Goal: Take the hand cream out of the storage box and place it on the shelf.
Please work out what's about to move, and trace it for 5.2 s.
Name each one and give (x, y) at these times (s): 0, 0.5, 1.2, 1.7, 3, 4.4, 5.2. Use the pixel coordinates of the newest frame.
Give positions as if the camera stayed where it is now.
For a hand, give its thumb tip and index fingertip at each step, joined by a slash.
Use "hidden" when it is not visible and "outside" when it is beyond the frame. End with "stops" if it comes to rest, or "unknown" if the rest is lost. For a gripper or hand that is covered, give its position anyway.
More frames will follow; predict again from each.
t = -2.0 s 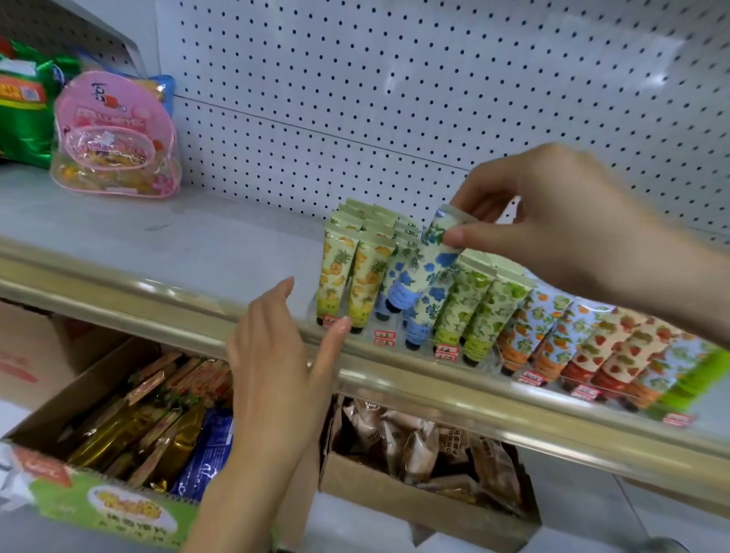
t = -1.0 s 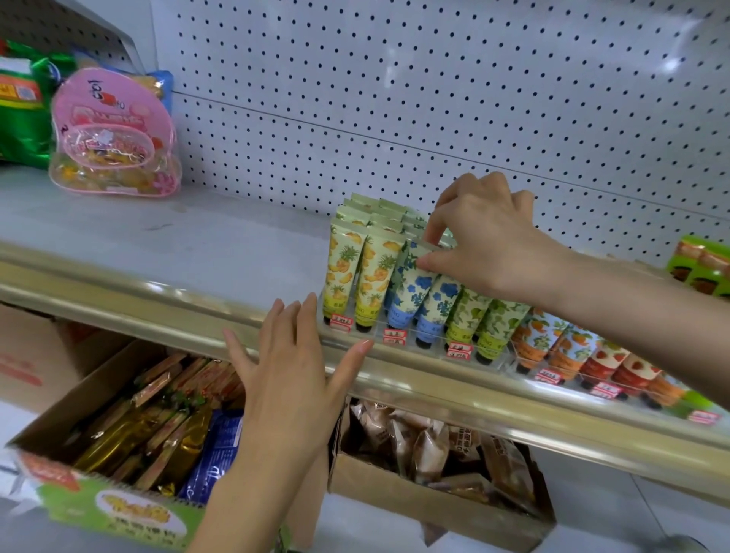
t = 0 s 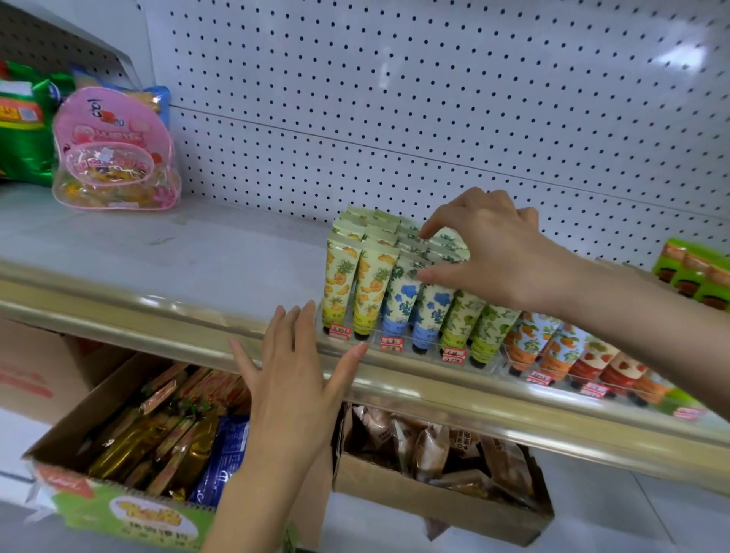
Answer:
left hand: (359, 341)/(311, 292) (285, 248)/(280, 226) (285, 261)/(283, 265) (284, 262)/(286, 276) (287, 263)/(287, 275) (335, 338)/(321, 305) (360, 323)/(333, 283)
right hand: (412, 265)/(415, 227) (458, 201)/(447, 178) (374, 204)/(378, 208) (372, 215)/(386, 223) (367, 239)/(385, 248) (343, 207)/(359, 217) (409, 251)/(413, 250)

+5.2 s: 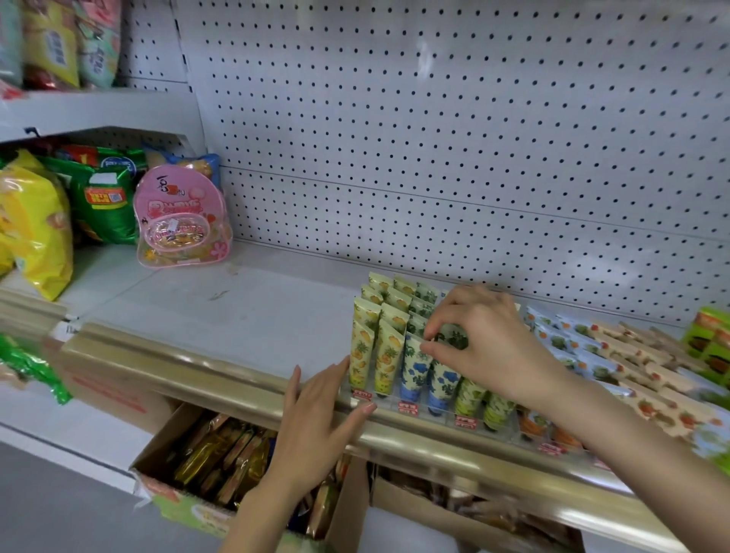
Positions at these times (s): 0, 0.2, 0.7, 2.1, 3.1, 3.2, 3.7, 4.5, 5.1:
right hand: (415, 341)/(421, 337) (420, 339)/(426, 341) (428, 311)/(433, 315) (393, 241)/(404, 251) (424, 285)/(432, 290) (424, 285)/(432, 291) (460, 260)/(467, 267) (471, 289)/(485, 296) (482, 280)/(492, 290)

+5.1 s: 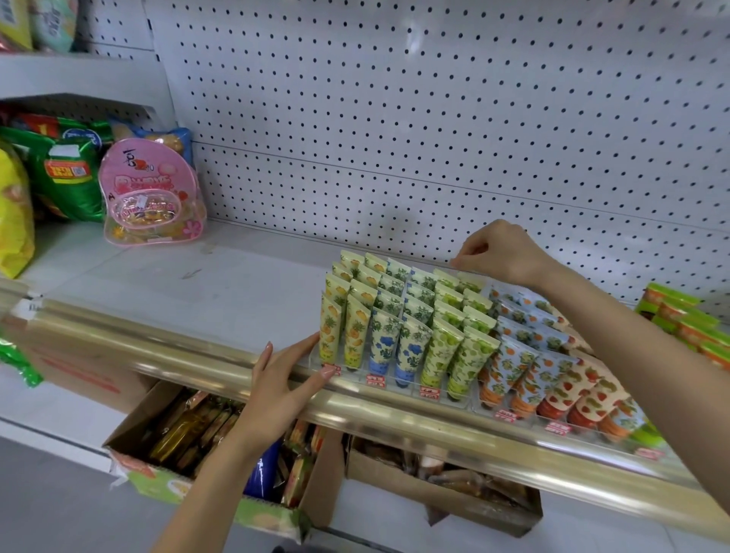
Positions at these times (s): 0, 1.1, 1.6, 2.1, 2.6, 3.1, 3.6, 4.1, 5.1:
right hand: (450, 257)/(459, 267) (467, 260)/(479, 268) (418, 266)/(430, 269) (420, 267)/(432, 274) (418, 262)/(429, 267) (409, 282)/(425, 288) (438, 273)/(449, 279) (477, 330)/(490, 336) (427, 311)/(433, 311)

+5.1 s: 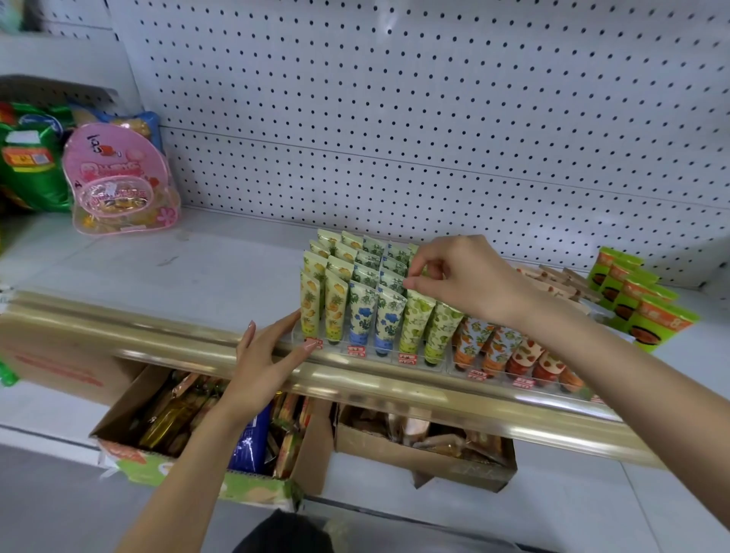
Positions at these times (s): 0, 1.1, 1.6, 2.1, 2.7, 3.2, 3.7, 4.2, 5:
left hand: (320, 340)/(297, 307) (314, 342)/(296, 306) (294, 338)/(274, 318) (476, 410)/(459, 377) (474, 424)/(453, 383) (490, 423)/(474, 358) (484, 438)/(454, 382) (493, 436)/(465, 365) (493, 432)/(469, 362)
right hand: (400, 279)/(406, 280) (386, 278)/(397, 288) (505, 240)/(514, 248) (527, 312)/(530, 308) (511, 308)/(531, 317) (510, 298)/(525, 306) (482, 301)/(498, 310) (482, 300)/(502, 310) (480, 283)/(498, 292)

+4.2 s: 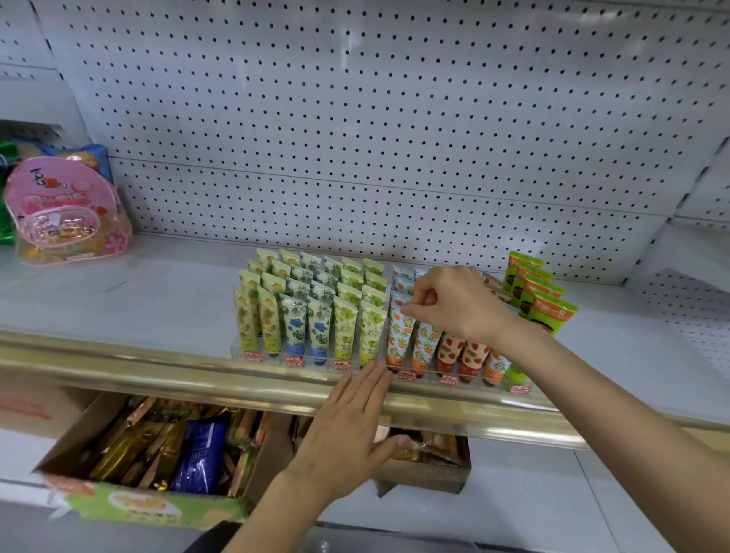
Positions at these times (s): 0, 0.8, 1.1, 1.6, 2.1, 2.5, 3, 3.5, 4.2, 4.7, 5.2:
left hand: (412, 429)/(392, 366) (409, 425)/(393, 363) (410, 426)/(393, 361) (411, 427)/(393, 361) (412, 429)/(393, 362) (411, 426)/(392, 362) (442, 435)/(420, 389) (448, 428)/(431, 380) (451, 426)/(431, 380) (452, 427)/(431, 383) (459, 429)/(432, 384)
right hand: (398, 305)/(417, 313) (401, 290)/(418, 296) (398, 291)/(411, 296) (431, 261)/(444, 269) (421, 292)/(437, 299) (436, 275)/(448, 281) (466, 314)/(472, 310) (454, 308)/(466, 312) (473, 296)/(487, 303) (488, 311)/(495, 313) (496, 312)/(501, 321)

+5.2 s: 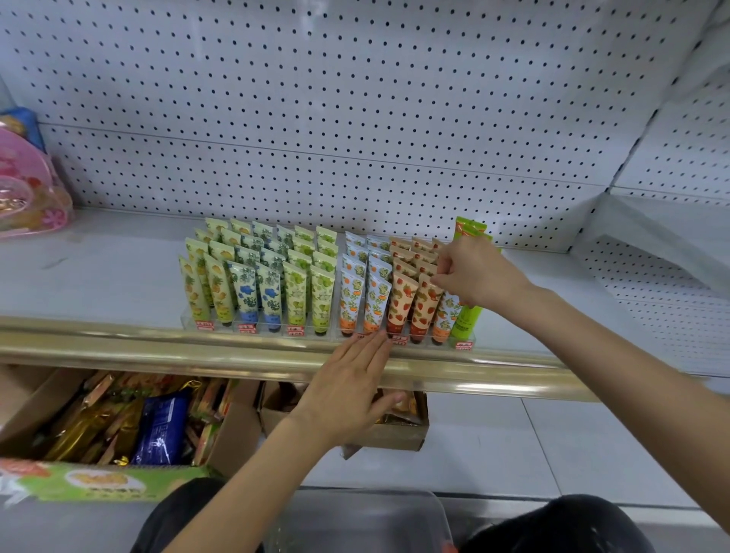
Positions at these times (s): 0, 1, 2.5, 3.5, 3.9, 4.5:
left hand: (403, 381)/(382, 345) (405, 380)/(381, 350) (405, 386)/(395, 328) stops
right hand: (439, 272)/(443, 280) (453, 282)/(462, 273) (399, 263)/(412, 265) (421, 265)/(432, 263) (412, 228)/(416, 229) (401, 235)/(412, 239)

